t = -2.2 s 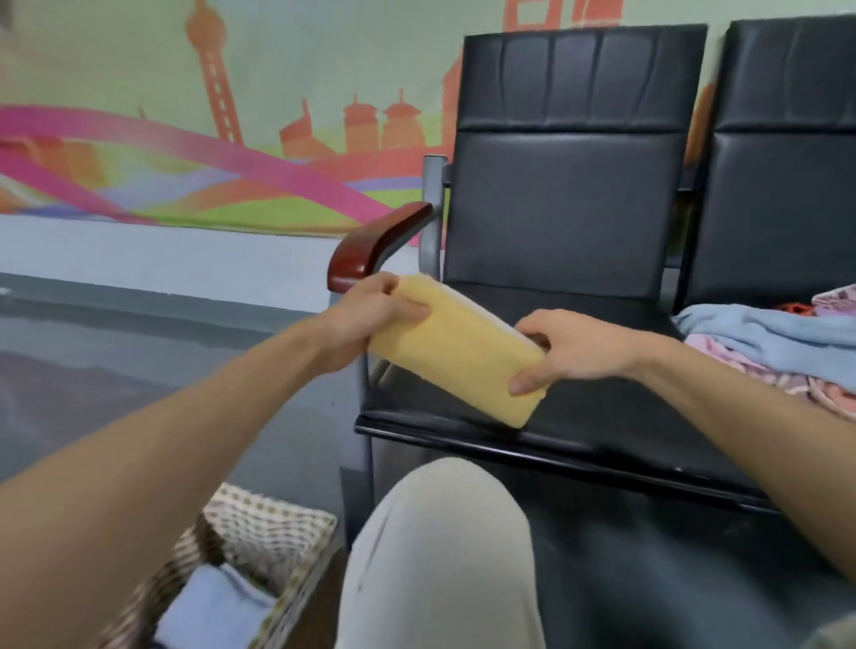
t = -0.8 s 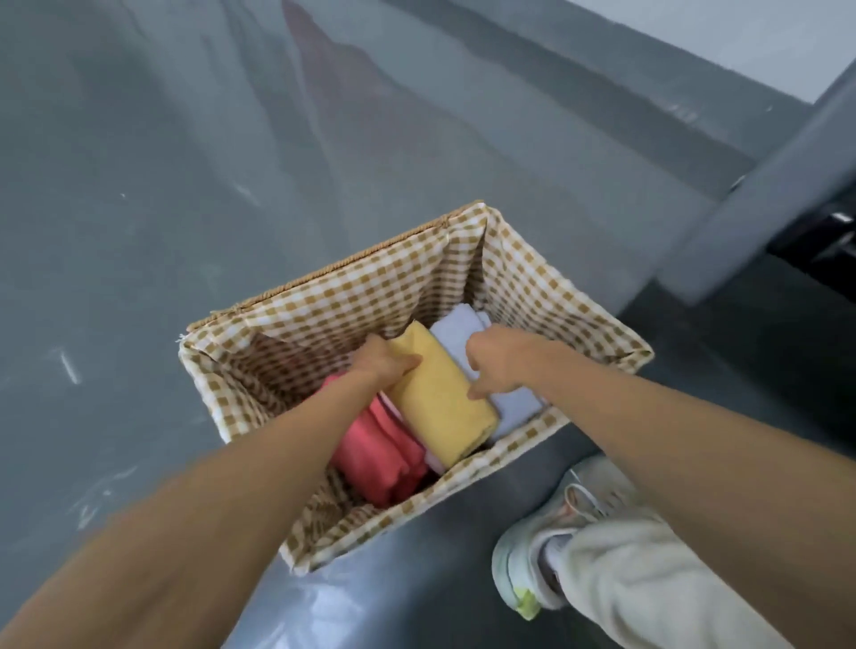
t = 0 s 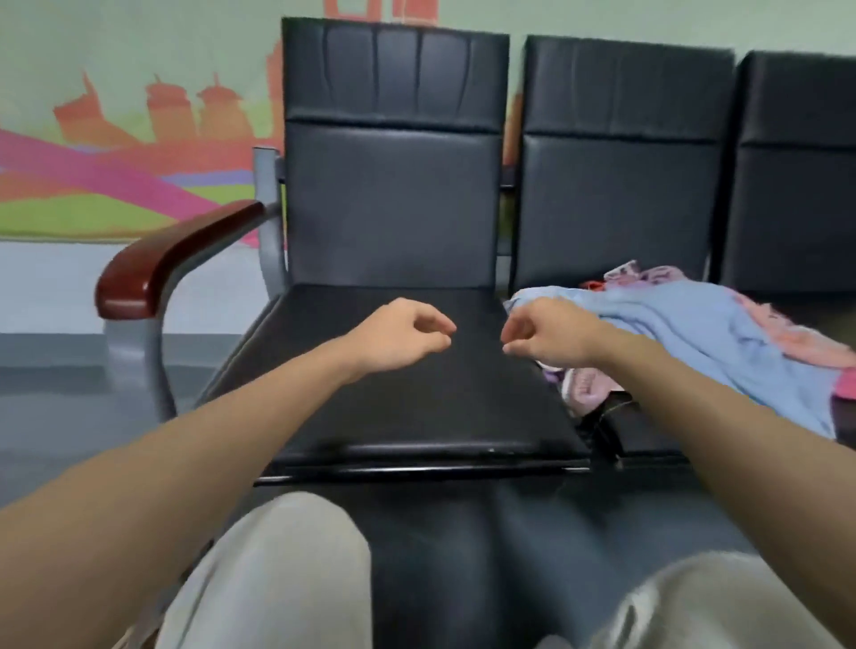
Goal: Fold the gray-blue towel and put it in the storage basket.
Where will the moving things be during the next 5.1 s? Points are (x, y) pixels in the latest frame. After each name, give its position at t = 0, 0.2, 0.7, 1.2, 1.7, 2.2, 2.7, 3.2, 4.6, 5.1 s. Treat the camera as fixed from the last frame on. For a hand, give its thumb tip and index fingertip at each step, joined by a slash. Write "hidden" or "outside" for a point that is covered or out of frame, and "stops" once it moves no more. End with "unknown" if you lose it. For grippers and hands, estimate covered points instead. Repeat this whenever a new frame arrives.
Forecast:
gray-blue towel: (682, 328) (682, 328) (666, 308) (522, 362) (418, 386) (386, 424) (436, 412) (439, 435) (423, 442) (403, 488)
left hand: (449, 341)/(460, 331) (544, 346)/(552, 339) (595, 337)/(596, 345) (446, 325)/(457, 316) (355, 345)/(351, 347) (379, 375)/(367, 397) (397, 348)/(403, 373) (359, 398)/(353, 394) (334, 348)/(328, 319) (282, 331)/(254, 357)
right hand: (504, 346)/(505, 350) (621, 353)/(622, 352) (644, 310)/(643, 327) (460, 342)/(466, 353) (454, 337)/(472, 367) (431, 331)/(421, 337) (514, 336)/(509, 327) (517, 355)/(518, 346) (536, 306)/(527, 302) (537, 344)/(543, 365)

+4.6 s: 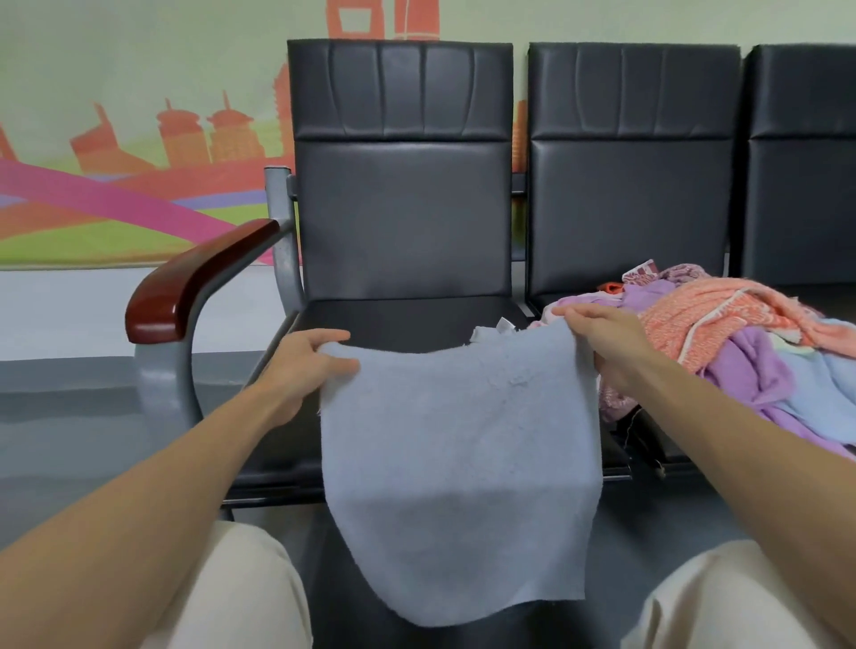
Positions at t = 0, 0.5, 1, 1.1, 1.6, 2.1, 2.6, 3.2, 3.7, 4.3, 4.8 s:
gray-blue towel: (461, 462) (447, 476) (432, 386) (428, 412) (454, 418) (440, 468) (439, 478) (447, 463) (435, 478) (427, 452) (442, 413)
left hand: (356, 365)/(348, 336) (306, 351)/(280, 380) (264, 223)/(275, 231) (274, 250)/(272, 268) (268, 275)/(261, 290) (256, 316)/(265, 322) (266, 317)/(266, 326) (272, 325)/(266, 328) (241, 355)/(269, 349) (274, 327)/(289, 324) (335, 311)/(337, 303)
right hand: (560, 313)/(549, 309) (565, 352)/(574, 373) (620, 191)/(628, 204) (620, 213)/(625, 229) (624, 262)/(626, 258) (613, 292)/(609, 306) (575, 311)/(574, 311) (617, 329)/(609, 345) (586, 355)/(585, 373) (562, 322)/(549, 316) (524, 300)/(512, 295)

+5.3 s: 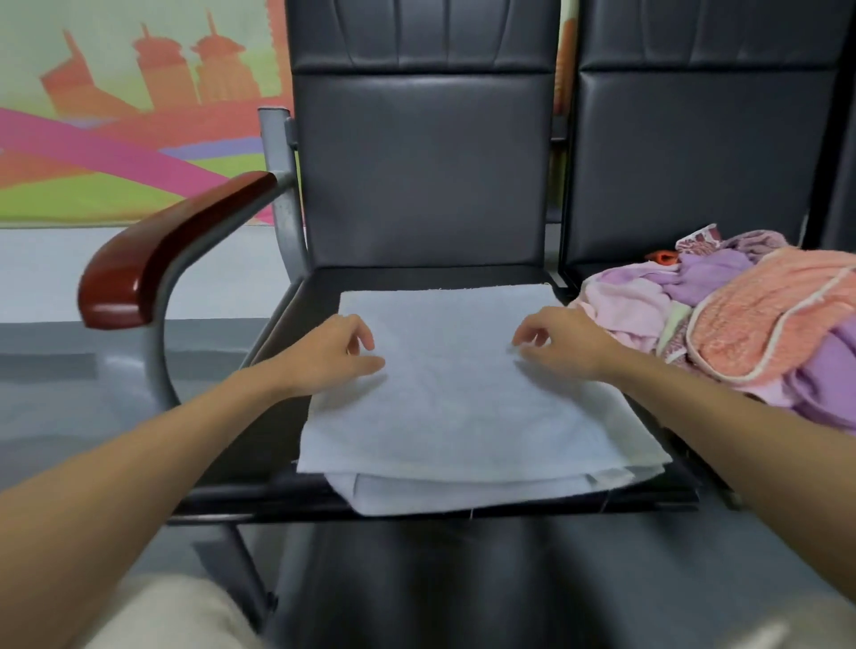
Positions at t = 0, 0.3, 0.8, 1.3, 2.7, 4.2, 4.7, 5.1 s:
gray-blue towel: (461, 388) (451, 388) (448, 391) (461, 392) (455, 389) (454, 412) (448, 360) (446, 363)
left hand: (387, 357)/(372, 349) (383, 480)/(378, 434) (300, 475)/(320, 431) (441, 474)/(443, 446) (411, 484)/(413, 469) (296, 402)/(307, 411) (318, 285)/(332, 293) (334, 299)/(346, 300)
right hand: (524, 348)/(515, 345) (490, 429)/(496, 418) (491, 439)/(492, 421) (619, 494)/(611, 458) (573, 463)/(556, 451) (607, 389)/(632, 418) (548, 292)/(545, 300) (530, 298)/(525, 308)

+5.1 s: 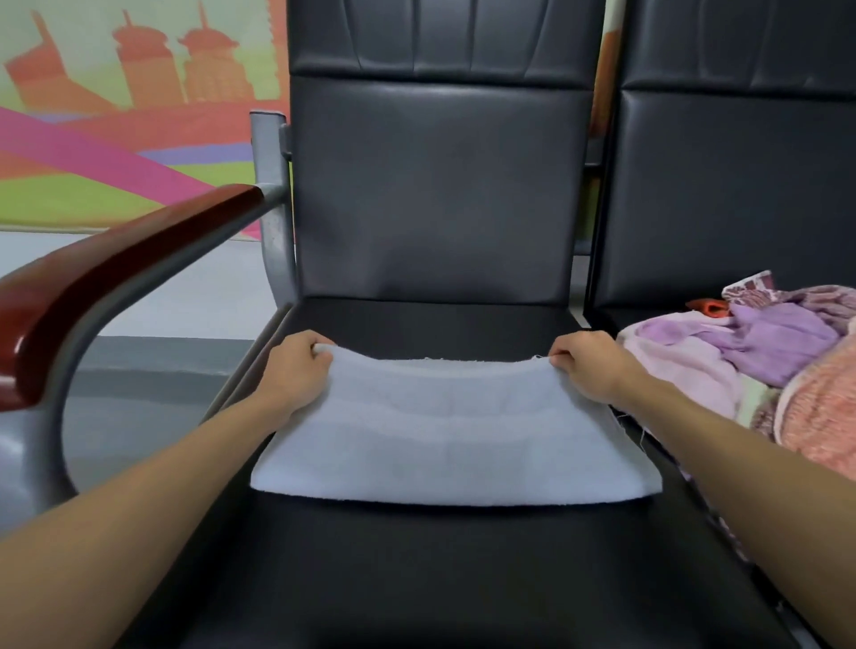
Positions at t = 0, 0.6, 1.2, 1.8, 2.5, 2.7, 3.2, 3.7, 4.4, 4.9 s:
gray-blue towel: (452, 428) (446, 477) (519, 549) (605, 570) (548, 587) (534, 597) (526, 572) (521, 537) (560, 616) (391, 552)
left hand: (319, 347)/(334, 347) (307, 471)/(284, 425) (362, 452)/(369, 449) (675, 510)/(670, 497) (519, 565)/(524, 558) (496, 633)/(473, 598) (437, 627)/(464, 582) (435, 467)/(419, 465) (491, 567)/(499, 544) (294, 466)/(298, 463)
right hand: (559, 356)/(552, 367) (513, 497)/(507, 445) (604, 471)/(595, 471) (757, 508)/(738, 513) (581, 516)/(564, 531) (527, 548)/(507, 498) outside/(583, 581) (610, 515)/(588, 507) outside/(609, 593) (485, 606)/(490, 555)

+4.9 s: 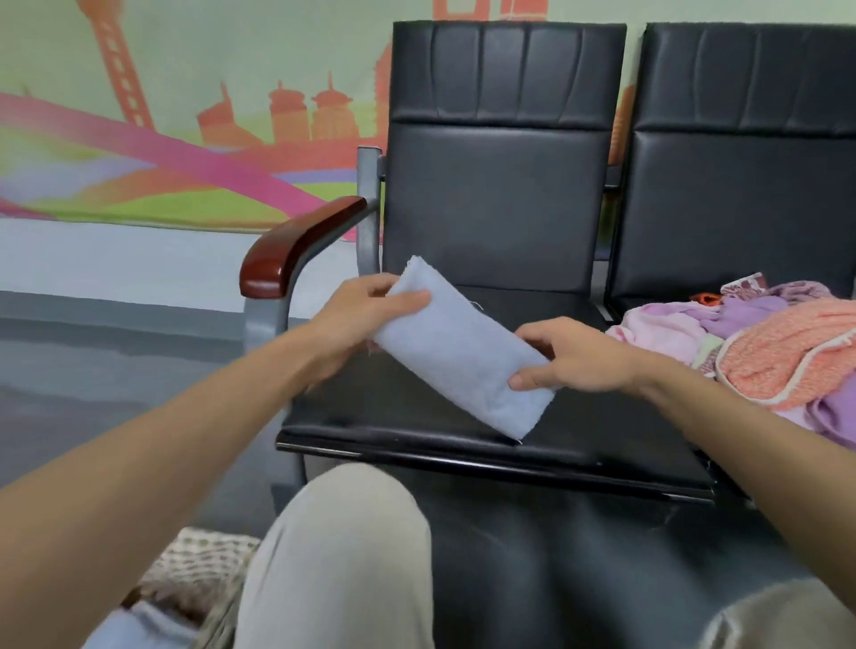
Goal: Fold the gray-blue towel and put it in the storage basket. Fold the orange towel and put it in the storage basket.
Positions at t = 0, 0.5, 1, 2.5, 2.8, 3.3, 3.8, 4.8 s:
gray-blue towel: (464, 349) (99, 497) outside hidden hidden hidden hidden hidden
orange towel with leaf-pattern border: (796, 351) (796, 351) (796, 351) (796, 351) (834, 332) (854, 310) (681, 365) (573, 408)
left hand: (431, 295)/(427, 303) outside outside (573, 348)/(578, 347) (638, 371)/(650, 371) (639, 318)/(652, 331) (577, 332)/(585, 339) (534, 389)/(532, 386)
right hand: (507, 385)/(510, 367) (125, 487)/(175, 475) outside (639, 363)/(630, 371) (705, 385)/(746, 371) (729, 316)/(721, 327) (656, 365)/(649, 372) (614, 423)/(625, 420)

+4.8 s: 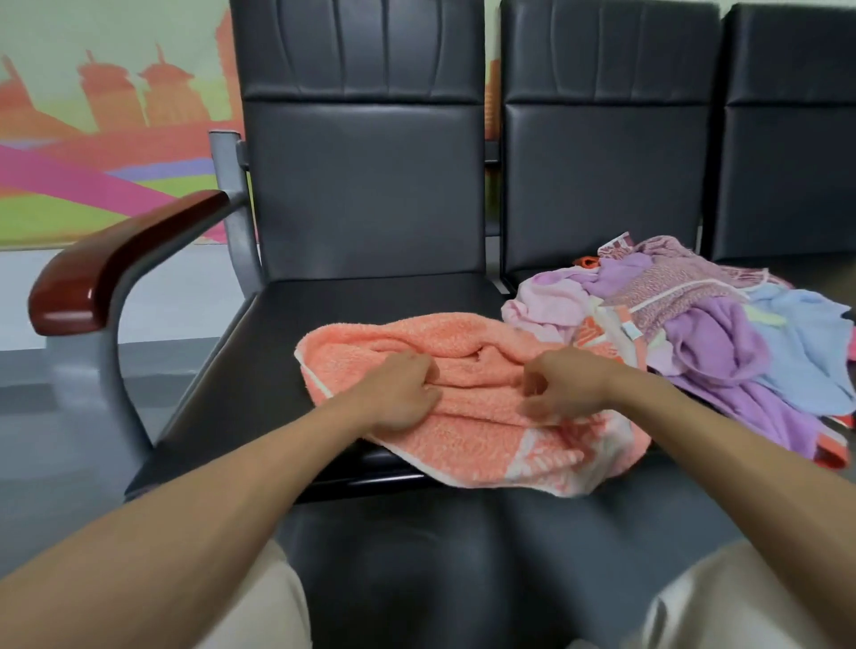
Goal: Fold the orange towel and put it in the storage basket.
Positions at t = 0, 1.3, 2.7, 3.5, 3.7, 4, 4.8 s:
orange towel with leaf-pattern border: (475, 399) (395, 434) (431, 457) (418, 535) (410, 449) (406, 479) (393, 487)
left hand: (438, 383)/(437, 379) (291, 368)/(273, 373) (264, 300)/(259, 308) (178, 229)/(160, 243) (177, 253)/(185, 275) (191, 278)/(201, 290) (198, 304)/(179, 291)
right hand: (520, 403)/(530, 398) (483, 339)/(452, 335) (558, 304)/(552, 308) (620, 229)/(618, 237) (613, 249)/(605, 265) (581, 258)/(587, 257) (564, 290)/(557, 283)

